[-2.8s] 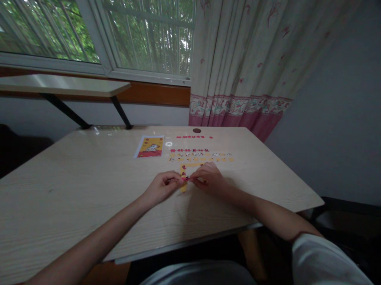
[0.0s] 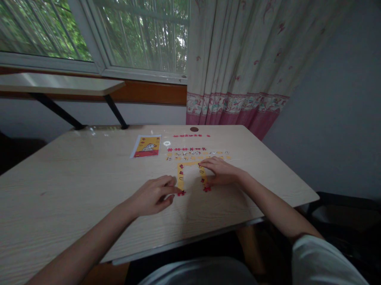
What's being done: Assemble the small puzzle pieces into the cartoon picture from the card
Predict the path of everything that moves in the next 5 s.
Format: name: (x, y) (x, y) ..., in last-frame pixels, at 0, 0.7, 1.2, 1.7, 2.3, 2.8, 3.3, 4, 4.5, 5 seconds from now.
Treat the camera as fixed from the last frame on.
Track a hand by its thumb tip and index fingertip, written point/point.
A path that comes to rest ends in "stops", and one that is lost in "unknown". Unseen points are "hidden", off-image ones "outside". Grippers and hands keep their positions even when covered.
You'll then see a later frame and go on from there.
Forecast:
left hand: (170, 197)/(181, 195) (171, 182)/(176, 174) (178, 171)/(178, 163) (178, 177)/(179, 168) (179, 177)/(179, 167) (179, 178)/(180, 167) (179, 179)/(179, 168) (178, 176)/(179, 167) (175, 172)/(175, 166) (177, 172)/(177, 167)
right hand: (207, 187)/(198, 166) (207, 182)/(201, 163) (206, 183)/(199, 165) (205, 184)/(198, 165) (205, 184)/(199, 165) (205, 185)/(199, 165) (205, 185)/(198, 165) (211, 151)/(208, 147) (209, 137)/(209, 137) (208, 141)/(208, 139)

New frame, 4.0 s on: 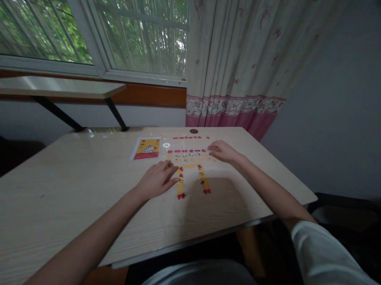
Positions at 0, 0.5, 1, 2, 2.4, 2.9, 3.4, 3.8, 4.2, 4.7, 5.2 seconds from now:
red puzzle edge piece: (208, 138) (208, 138) (208, 141) (186, 170) (187, 174) (180, 201) stops
left hand: (178, 178)/(179, 169) (175, 174)/(175, 168) (176, 174)/(177, 169) (185, 173)/(185, 177) (186, 175)/(185, 179) (177, 187)/(180, 171) (179, 194)/(181, 174) (179, 194)/(181, 174) (179, 194)/(181, 173) (181, 198)/(182, 174) (179, 193)/(181, 171)
right hand: (210, 152)/(208, 149) (209, 139)/(208, 138) (208, 143)/(208, 141) (190, 177)/(190, 170) (189, 178)/(190, 173) (185, 204)/(185, 199) (186, 205)/(182, 200) (186, 206)/(183, 203) (198, 188)/(190, 178) (203, 188)/(196, 169) (200, 169)/(196, 159)

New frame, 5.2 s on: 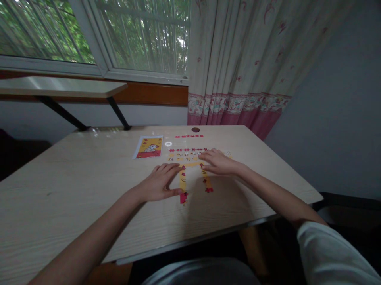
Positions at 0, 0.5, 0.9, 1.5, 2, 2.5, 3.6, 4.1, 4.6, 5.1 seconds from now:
red puzzle corner piece: (192, 136) (193, 136) (194, 140) (194, 142) (185, 169) (186, 170) (184, 207) stops
left hand: (181, 192)/(183, 169) (179, 186)/(179, 169) (179, 186)/(180, 170) (178, 180)/(179, 168) (183, 172)/(183, 174) (182, 170)/(181, 173) (180, 194)/(183, 171) (182, 205)/(185, 175) (182, 205)/(184, 176) (182, 200)/(183, 169)
right hand: (202, 168)/(198, 157) (196, 137)/(194, 137) (195, 140)/(195, 140) (194, 143)/(193, 142) (186, 173)/(185, 168) (193, 173)/(193, 168) (190, 208)/(192, 208) (189, 207)/(191, 206) (192, 206)/(190, 205) (209, 179)/(202, 166)

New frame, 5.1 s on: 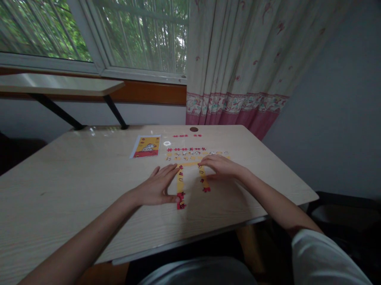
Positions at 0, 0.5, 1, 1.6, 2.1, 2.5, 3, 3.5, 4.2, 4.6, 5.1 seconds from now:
red puzzle edge piece: (199, 136) (199, 136) (199, 136) (199, 136) (200, 136) (201, 139) (207, 164) (199, 173) (202, 168) (208, 194) (208, 195)
right hand: (206, 178)/(200, 166) (206, 181)/(199, 168) (206, 175)/(200, 167) (206, 141)/(204, 139) (202, 138)/(201, 137) (203, 141)/(201, 139) (207, 162)/(206, 160) (200, 170)/(199, 167) (203, 173)/(203, 169) (211, 197)/(210, 190) (211, 199)/(208, 193)

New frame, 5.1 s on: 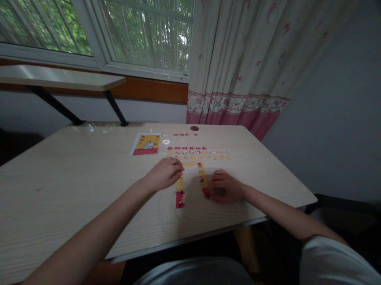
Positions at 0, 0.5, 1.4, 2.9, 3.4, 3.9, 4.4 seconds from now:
red puzzle corner piece: (182, 135) (182, 135) (182, 135) (185, 140) (194, 152) (198, 175) (198, 173)
left hand: (182, 173)/(184, 172) (182, 173)/(184, 172) (181, 172)/(183, 171) (180, 171)/(182, 169) (182, 170)/(184, 170) (194, 175)/(194, 178) (194, 172)/(195, 177)
right hand: (210, 199)/(207, 192) (210, 200)/(206, 196) (207, 196)/(206, 186) (186, 143)/(186, 141) (194, 153)/(194, 152) (200, 176)/(202, 173) (203, 178)/(203, 173)

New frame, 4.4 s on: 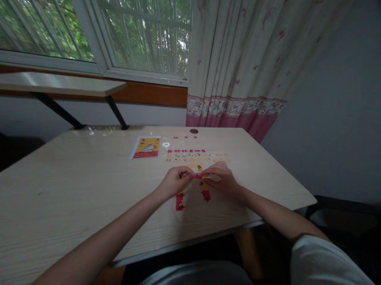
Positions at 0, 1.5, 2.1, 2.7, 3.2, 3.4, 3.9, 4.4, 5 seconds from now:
red puzzle corner piece: (198, 176) (207, 203) stops
left hand: (194, 175)/(195, 179) (198, 210)/(202, 207) (195, 208)/(201, 205) (178, 201)/(181, 174) stops
right hand: (202, 180)/(203, 176) (212, 207)/(211, 202) (212, 203)/(211, 202) (209, 201)/(204, 181) (209, 201)/(203, 181) (209, 201)/(203, 182) (202, 152)/(200, 148) unknown

